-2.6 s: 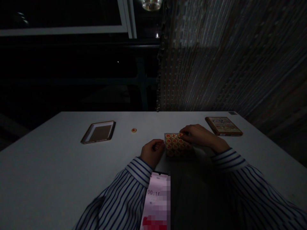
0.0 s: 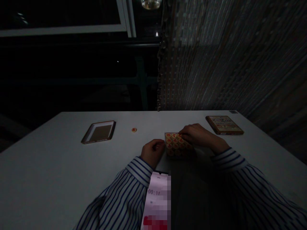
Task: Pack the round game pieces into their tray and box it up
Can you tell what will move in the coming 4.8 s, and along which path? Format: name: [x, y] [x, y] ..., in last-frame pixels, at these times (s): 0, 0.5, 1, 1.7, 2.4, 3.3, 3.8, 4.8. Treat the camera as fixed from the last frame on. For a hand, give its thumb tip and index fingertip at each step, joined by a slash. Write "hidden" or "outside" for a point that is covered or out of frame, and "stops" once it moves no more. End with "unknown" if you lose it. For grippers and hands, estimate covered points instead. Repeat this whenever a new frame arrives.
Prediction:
left hand: [164, 145]/[165, 143] [164, 144]/[164, 143] [164, 144]/[165, 143] [160, 142]/[159, 141] [144, 136]/[143, 136] [133, 131]/[132, 126] [133, 131]/[133, 126] [132, 129]/[132, 125]
right hand: [183, 136]/[180, 136] [185, 129]/[180, 128] [185, 128]/[181, 127] [183, 128]/[178, 127] [185, 125]/[178, 120] [149, 127]/[146, 126] [141, 128]/[138, 128] [138, 129]/[133, 129]

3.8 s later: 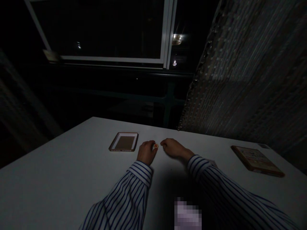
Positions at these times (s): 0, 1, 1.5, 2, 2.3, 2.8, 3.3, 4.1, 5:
round wooden game piece with red character: [156, 146] [155, 145] [158, 144] [163, 145] [171, 147] [186, 153] [194, 160] [205, 173] [205, 172]
left hand: [156, 147]/[156, 142] [156, 145]/[156, 141] [159, 146]/[158, 140] [164, 148]/[163, 141] [171, 151]/[171, 144] [187, 157]/[186, 149] [195, 164]/[194, 156] [206, 177]/[204, 166] [207, 178]/[204, 170]
right hand: [165, 146]/[160, 145] [161, 146]/[155, 145] [167, 145]/[163, 142] [180, 148]/[173, 144] [187, 151]/[180, 146] [203, 157]/[194, 151] [215, 164]/[207, 159] [212, 175]/[207, 170] [213, 175]/[208, 171]

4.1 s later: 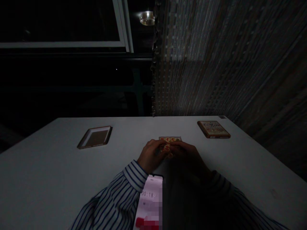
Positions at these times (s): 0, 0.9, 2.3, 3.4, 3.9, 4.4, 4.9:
left hand: [167, 150]/[166, 142] [166, 151]/[166, 145] [164, 150]/[166, 147] stops
right hand: [171, 148]/[169, 145] [171, 147]/[169, 145] [169, 152]/[168, 147] [168, 153]/[163, 150] [168, 153]/[163, 153] [167, 153]/[164, 148] [168, 152]/[165, 148]

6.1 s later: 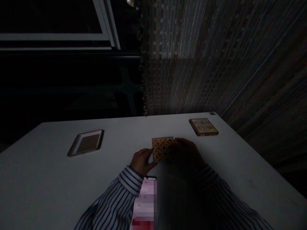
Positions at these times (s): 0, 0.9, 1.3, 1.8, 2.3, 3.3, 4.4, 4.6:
round wooden game piece with red character: [175, 141] [174, 137] [171, 136] [171, 138] [171, 137] [170, 139] hidden hidden
right hand: [175, 144]/[172, 142] [176, 141]/[173, 136] [173, 140]/[170, 134] [172, 141]/[170, 137] [173, 141]/[170, 137] [174, 140]/[171, 138] [176, 145]/[172, 142] [175, 146]/[172, 142]

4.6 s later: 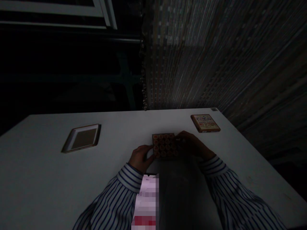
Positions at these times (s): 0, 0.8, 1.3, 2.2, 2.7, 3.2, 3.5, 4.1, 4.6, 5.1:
left hand: [154, 155]/[154, 147] [154, 155]/[154, 147] [154, 155]/[155, 147] [154, 155]/[154, 147] [154, 155]/[154, 147] [155, 161]/[154, 145] [154, 159]/[154, 145] [152, 158]/[151, 144] [152, 159]/[151, 144] [135, 159]/[134, 147]
right hand: [177, 143]/[174, 139] [179, 149]/[175, 146] [178, 149]/[174, 146] [179, 152]/[175, 148] [180, 154]/[176, 151] [178, 157]/[172, 147] [177, 157]/[170, 148] [174, 155]/[167, 146] [175, 157]/[170, 147] [189, 152]/[186, 140]

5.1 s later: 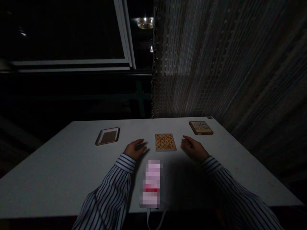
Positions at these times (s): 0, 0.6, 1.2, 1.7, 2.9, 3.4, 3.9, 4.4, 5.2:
shallow square box half with white and brown interior: [108, 136] [108, 136] [108, 136] [108, 136] [108, 135] [107, 133] [108, 130] [113, 128] [130, 134]
left hand: [145, 147]/[144, 140] [112, 147]/[113, 147] [94, 151]/[91, 149] [88, 148]/[87, 146] [98, 142]/[99, 140] [97, 138]/[95, 137] [99, 137]/[96, 134] [102, 136]/[99, 133] [117, 138]/[115, 133]
right hand: [183, 144]/[182, 137] [171, 132]/[169, 127] [142, 131]/[141, 129] [129, 132]/[129, 130] [116, 136]/[116, 138] [116, 133]/[115, 133] [118, 132]/[119, 130] [123, 132]/[123, 130] [148, 133]/[148, 130]

